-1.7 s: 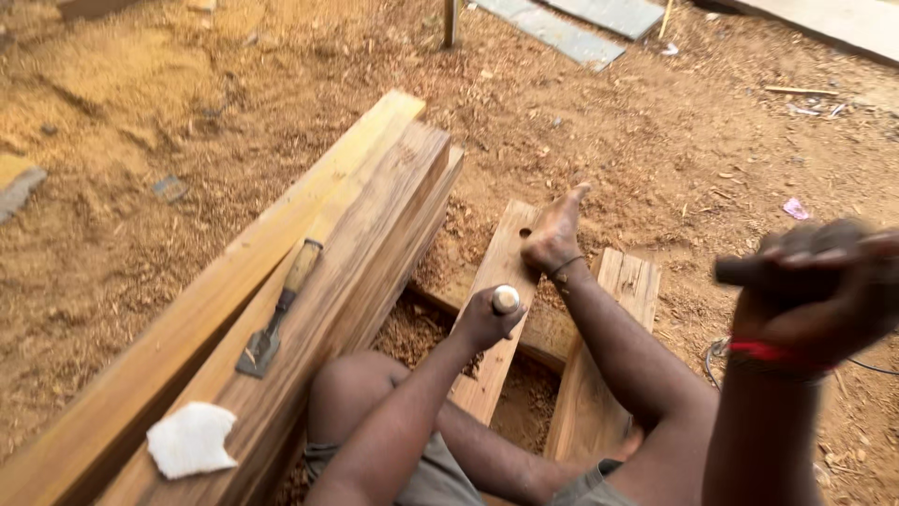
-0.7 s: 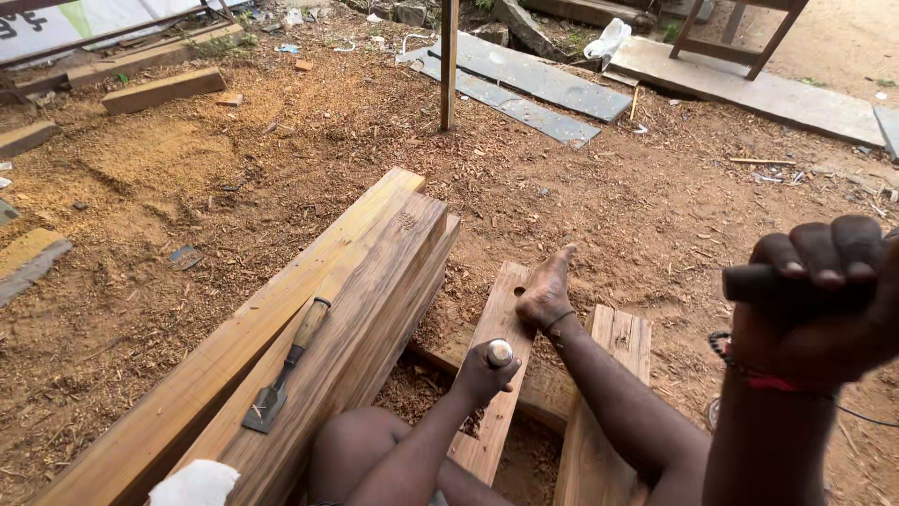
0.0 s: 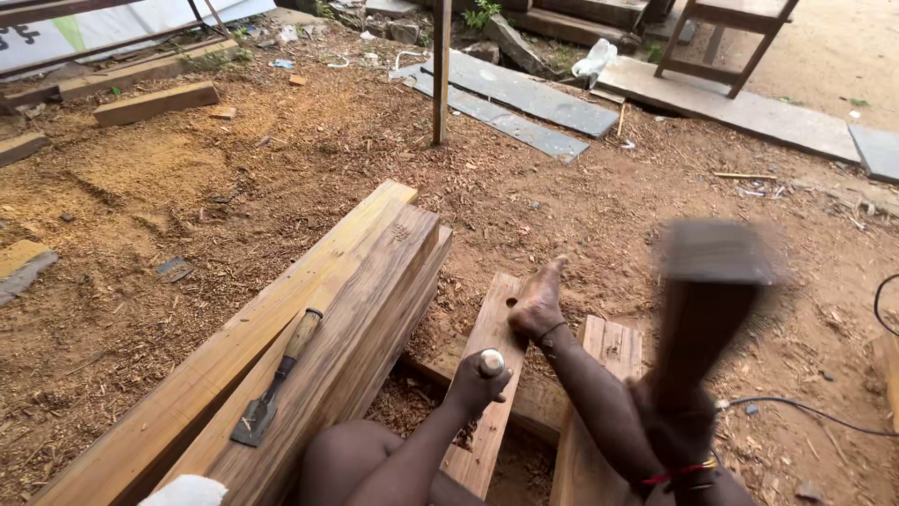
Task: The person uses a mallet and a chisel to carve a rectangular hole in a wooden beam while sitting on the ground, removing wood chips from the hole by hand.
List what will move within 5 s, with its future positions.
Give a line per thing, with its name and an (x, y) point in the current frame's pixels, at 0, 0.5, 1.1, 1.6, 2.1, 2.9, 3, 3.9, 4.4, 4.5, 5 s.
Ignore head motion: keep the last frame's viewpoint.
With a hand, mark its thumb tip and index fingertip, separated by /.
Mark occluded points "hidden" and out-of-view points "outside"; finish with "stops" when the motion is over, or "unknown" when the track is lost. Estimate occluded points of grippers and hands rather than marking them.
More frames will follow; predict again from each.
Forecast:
dark wooden club mallet: (700, 320) (561, 321) (801, 317) (587, 303) (751, 293) (529, 368) (590, 328) (522, 378) (682, 385) (702, 371) (541, 371)
narrow chisel with shiny metal-ringed handle: (489, 365) (487, 368) (487, 369) (486, 371) (487, 370) (482, 377) (485, 372) (484, 378) (484, 381) stops
left hand: (514, 370)/(507, 373) (513, 372)/(507, 372) (512, 373)/(502, 377) (508, 377)/(501, 378) (511, 375)/(503, 379) (511, 372)/(507, 370) (510, 377)/(504, 374) (506, 391)/(504, 378) stops
right hand: (535, 303)/(543, 297) (584, 364)/(582, 350) (599, 348)/(613, 327) (586, 360)/(592, 342) (585, 342)/(599, 316) (593, 419)/(600, 399) (609, 400)/(627, 391) (586, 441)/(586, 419) (646, 379)/(652, 393) (655, 370)/(658, 385) (595, 426)/(606, 411)

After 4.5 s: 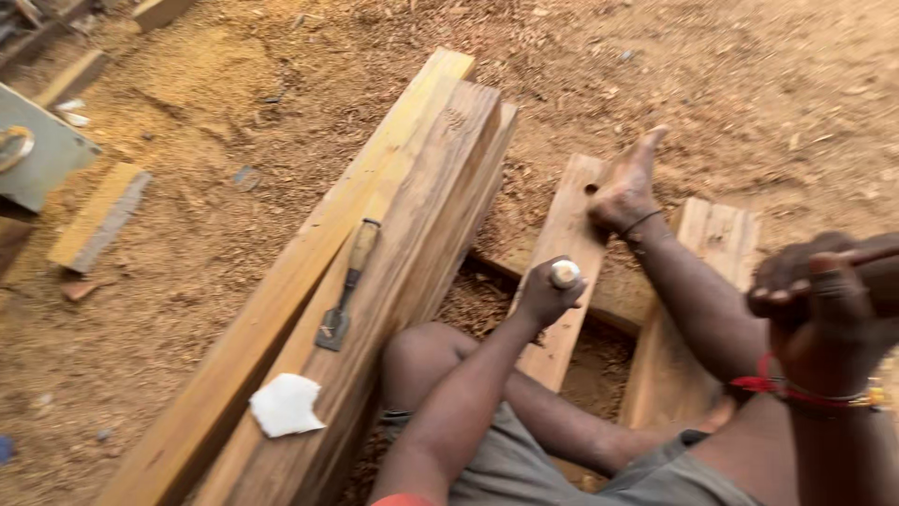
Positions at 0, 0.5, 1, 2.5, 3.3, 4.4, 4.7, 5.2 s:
dark wooden club mallet: (874, 275) (630, 263) (798, 217) (758, 249) (755, 248) (758, 249) (748, 252) (749, 245)
narrow chisel with shiny metal-ringed handle: (562, 275) (558, 279) (567, 285) (562, 262) (597, 291) (601, 291) (587, 287) (579, 275)
left hand: (588, 279)/(578, 280) (585, 282)/(574, 278) (586, 277)/(573, 284) (586, 269)/(574, 267) (615, 304)/(601, 291) (614, 305)/(598, 294) (601, 298)/(587, 288) (602, 289)/(585, 275)
right hand: (796, 273)/(796, 290) (693, 323)/(709, 307) (743, 282)/(752, 290) (755, 278)/(750, 287) (754, 280)/(750, 290) (748, 282)/(748, 293) (735, 283)/(736, 295) (737, 279)/(736, 290)

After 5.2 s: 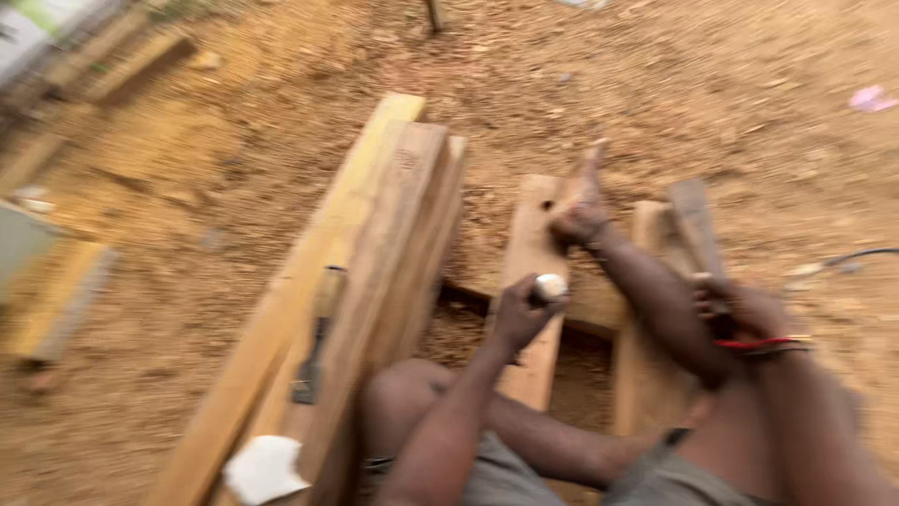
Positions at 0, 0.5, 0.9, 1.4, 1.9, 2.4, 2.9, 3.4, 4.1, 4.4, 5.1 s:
dark wooden club mallet: (700, 239) (703, 242) (702, 247) (701, 244) (701, 244) (702, 244) (707, 228) (805, 260) (598, 262) (869, 201) hidden
narrow chisel with shiny metal-ringed handle: (545, 291) (551, 292) (535, 285) (544, 289) (543, 287) (540, 290) (532, 287) (531, 289) stops
left hand: (569, 301)/(551, 290) (573, 301)/(555, 292) (561, 292)/(550, 288) (568, 300)/(560, 284) (566, 298)/(557, 277) (565, 300)/(558, 288) (556, 296)/(551, 292) stops
right hand: (695, 273)/(696, 284) (703, 280)/(707, 287) (710, 286)/(711, 294) (712, 284)/(713, 293) (713, 282)/(713, 291) (712, 283)/(712, 292) (710, 288)/(712, 288) (721, 289)/(734, 287) (666, 303)/(679, 304) (808, 197)/(816, 218) (605, 296)/(626, 308)

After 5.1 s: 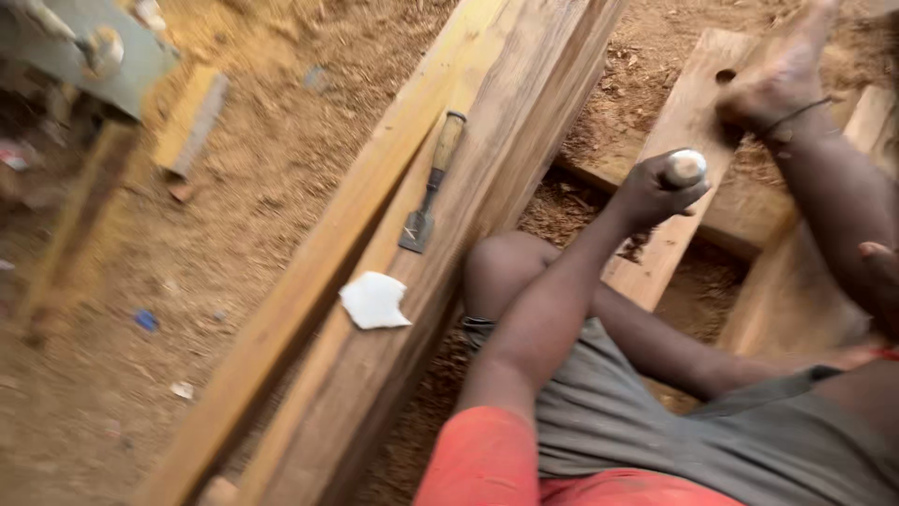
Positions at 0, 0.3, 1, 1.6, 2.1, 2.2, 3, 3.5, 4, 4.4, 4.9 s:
dark wooden club mallet: hidden hidden outside outside outside outside outside outside outside outside (810, 145)
left hand: (722, 180)/(718, 158) (722, 183)/(714, 168) (719, 180)/(710, 172) (720, 179)/(713, 162) (716, 172)/(705, 171) (716, 171)/(702, 173) (724, 171)/(710, 171) (721, 166)/(706, 173) (716, 174)/(695, 183) (711, 172)/(692, 183) (722, 177)/(698, 179)
right hand: (813, 196)/(837, 216) (732, 26)/(758, 43) (876, 242)/outside (788, 46)/(813, 42) outside/(796, 14) outside/(777, 2) outside/(799, 14) outside/(874, 17) outside outside/(807, 3) (844, 247)/(880, 234)

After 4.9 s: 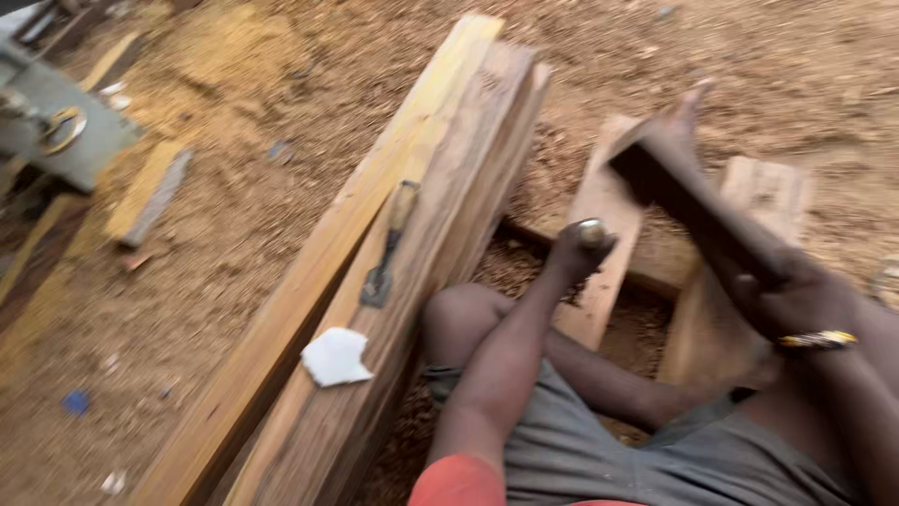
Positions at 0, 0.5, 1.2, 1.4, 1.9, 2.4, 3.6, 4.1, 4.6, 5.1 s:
dark wooden club mallet: (695, 204) outside (776, 156) (794, 183) (763, 186) (764, 185) (642, 190) outside (632, 233) outside
narrow chisel with shiny metal-ringed handle: (589, 235) (601, 231) (571, 227) (550, 219) (549, 225) (549, 224) (581, 232) (590, 236) (594, 235) (599, 234)
left hand: (631, 231)/(614, 233) (622, 225)/(618, 225) (605, 221)/(593, 232) (574, 201)/(565, 209) (567, 203)/(560, 212) (563, 201)/(558, 212) (608, 231)/(601, 230) (620, 234)/(606, 244) (622, 233)/(613, 231) (628, 231)/(617, 240)
right hand: (734, 283)/(758, 271) (754, 235)/(771, 241) (752, 262)/(771, 270) (781, 249)/(791, 260) (756, 263)/(771, 267) (751, 259)/(766, 263) (720, 205)/(739, 189) (823, 134)/(847, 99) (703, 248)/(727, 231) (842, 198)/(868, 197)

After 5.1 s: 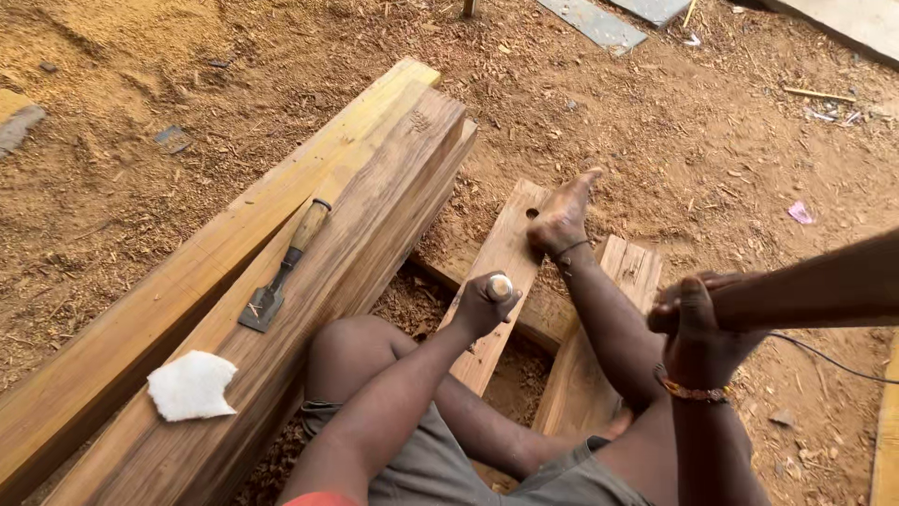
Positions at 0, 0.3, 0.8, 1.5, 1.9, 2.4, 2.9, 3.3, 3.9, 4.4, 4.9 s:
dark wooden club mallet: (808, 292) (530, 288) (812, 276) (582, 281) (704, 258) (685, 248) (665, 238) (667, 251) (664, 288) (679, 271) (710, 291)
narrow chisel with shiny metal-ringed handle: (497, 290) (498, 288) (498, 286) (498, 288) (495, 286) (501, 294) (495, 294) (495, 309) (480, 315) (503, 321) (477, 313)
left hand: (523, 290)/(512, 298) (516, 290)/(510, 290) (523, 288)/(512, 294) (524, 283)/(507, 289) (522, 278)/(505, 288) (514, 283)/(495, 284) (517, 283)/(501, 288) (523, 298)/(498, 308) (513, 307)/(490, 311) (530, 311)/(506, 315) (505, 300)/(489, 305)
right hand: (683, 291)/(699, 293) (595, 332)/(610, 328) (772, 253)/(777, 251) (610, 341)/(634, 328) (647, 329)/(663, 340) (522, 169)/(530, 180) (611, 293)/(634, 290) (638, 331)/(663, 324) (632, 336)/(652, 342) (645, 321)/(657, 326) (677, 320)/(680, 328)

